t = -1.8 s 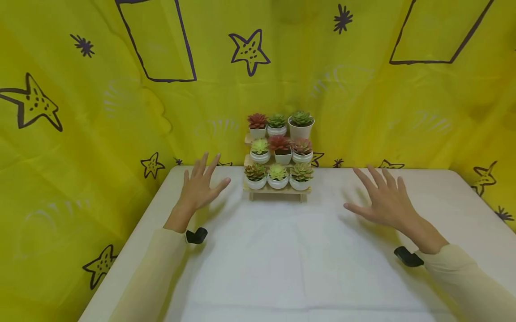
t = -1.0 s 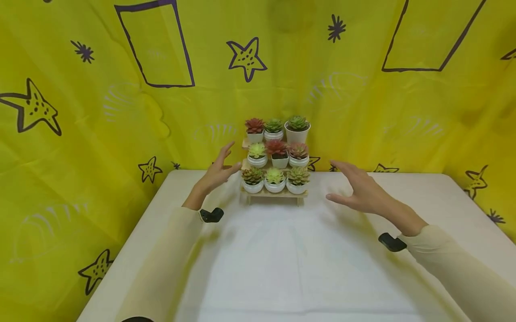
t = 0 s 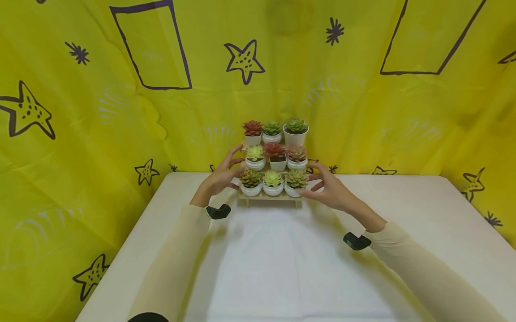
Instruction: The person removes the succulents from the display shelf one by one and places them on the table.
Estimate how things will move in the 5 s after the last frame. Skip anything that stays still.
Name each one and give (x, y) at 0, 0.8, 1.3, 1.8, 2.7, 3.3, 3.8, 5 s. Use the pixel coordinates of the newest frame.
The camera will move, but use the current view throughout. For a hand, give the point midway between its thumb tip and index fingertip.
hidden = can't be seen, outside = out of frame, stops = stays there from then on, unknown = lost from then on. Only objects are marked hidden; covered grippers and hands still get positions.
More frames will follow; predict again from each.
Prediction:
green succulent in round white pot: (296, 183) (295, 184) (295, 183) (296, 183) (303, 180) (314, 180) (328, 176) (333, 176)
right hand: (308, 180) (302, 184) (302, 184) (301, 185) (309, 181) (320, 181) (333, 177) (337, 175)

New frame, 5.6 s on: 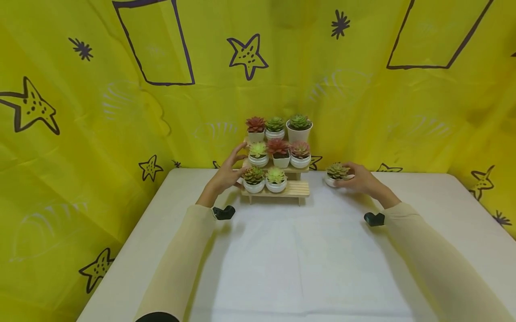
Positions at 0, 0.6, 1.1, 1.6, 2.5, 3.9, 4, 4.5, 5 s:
right hand: (341, 175) (342, 175) (342, 174) (342, 175) (340, 164) (291, 182) (288, 182) (284, 182) (283, 182)

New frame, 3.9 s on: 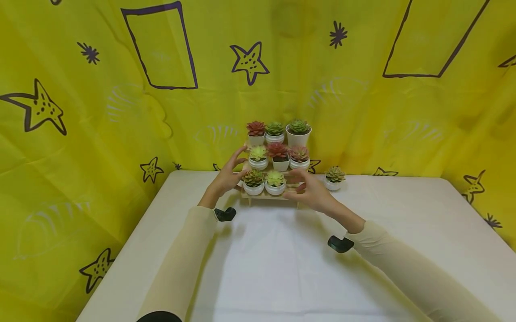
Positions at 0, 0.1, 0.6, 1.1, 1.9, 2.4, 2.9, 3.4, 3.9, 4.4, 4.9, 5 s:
pale lime succulent in round white pot: (275, 183) (275, 183) (276, 183) (275, 183) (275, 183) (277, 183) (282, 184) (301, 183) (326, 181) (353, 177) (362, 177) (362, 177)
right hand: (290, 184) (288, 185) (283, 184) (282, 185) (282, 185) (284, 185) (290, 186) (310, 185) (335, 183) (361, 178) (371, 178) (371, 178)

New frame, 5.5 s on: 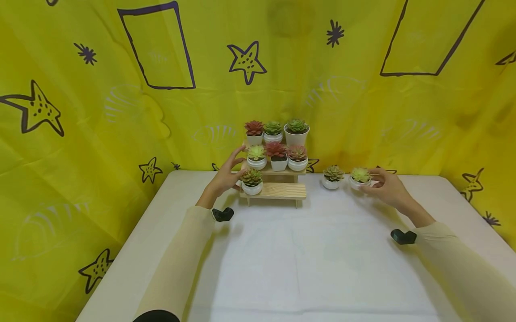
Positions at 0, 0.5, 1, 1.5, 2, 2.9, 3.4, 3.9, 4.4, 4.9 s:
right hand: (367, 179) (366, 181) (366, 181) (367, 182) (366, 182) (370, 166) (365, 162) (340, 163) (311, 167) (290, 175)

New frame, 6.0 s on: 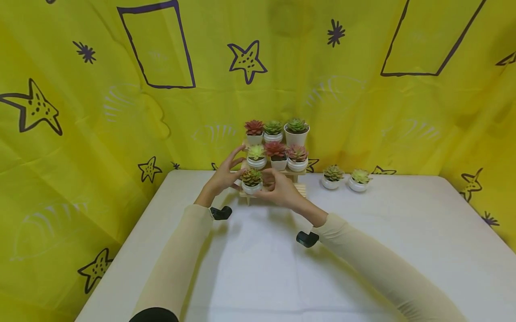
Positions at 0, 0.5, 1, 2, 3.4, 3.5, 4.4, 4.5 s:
olive-brown succulent in round white pot: (252, 182) (252, 182) (251, 182) (254, 181) (304, 184) (310, 184) (361, 170) (365, 169)
right hand: (262, 183) (259, 184) (258, 183) (261, 182) (312, 185) (318, 184) (369, 171) (373, 170)

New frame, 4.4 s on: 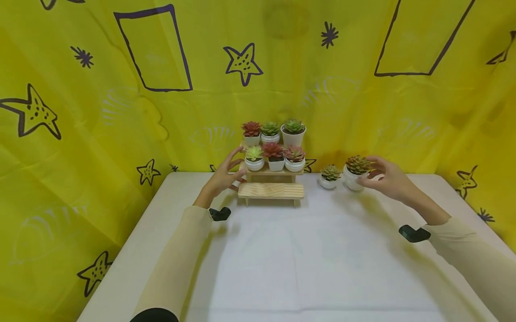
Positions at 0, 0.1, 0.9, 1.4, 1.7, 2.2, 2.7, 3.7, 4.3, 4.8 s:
olive-brown succulent in round white pot: (357, 169) (361, 168) (381, 167) (381, 174) (381, 177) stops
right hand: (366, 170) (369, 169) (389, 167) (390, 174) (389, 178) (391, 179) (391, 179) (389, 154) (370, 150) (343, 146)

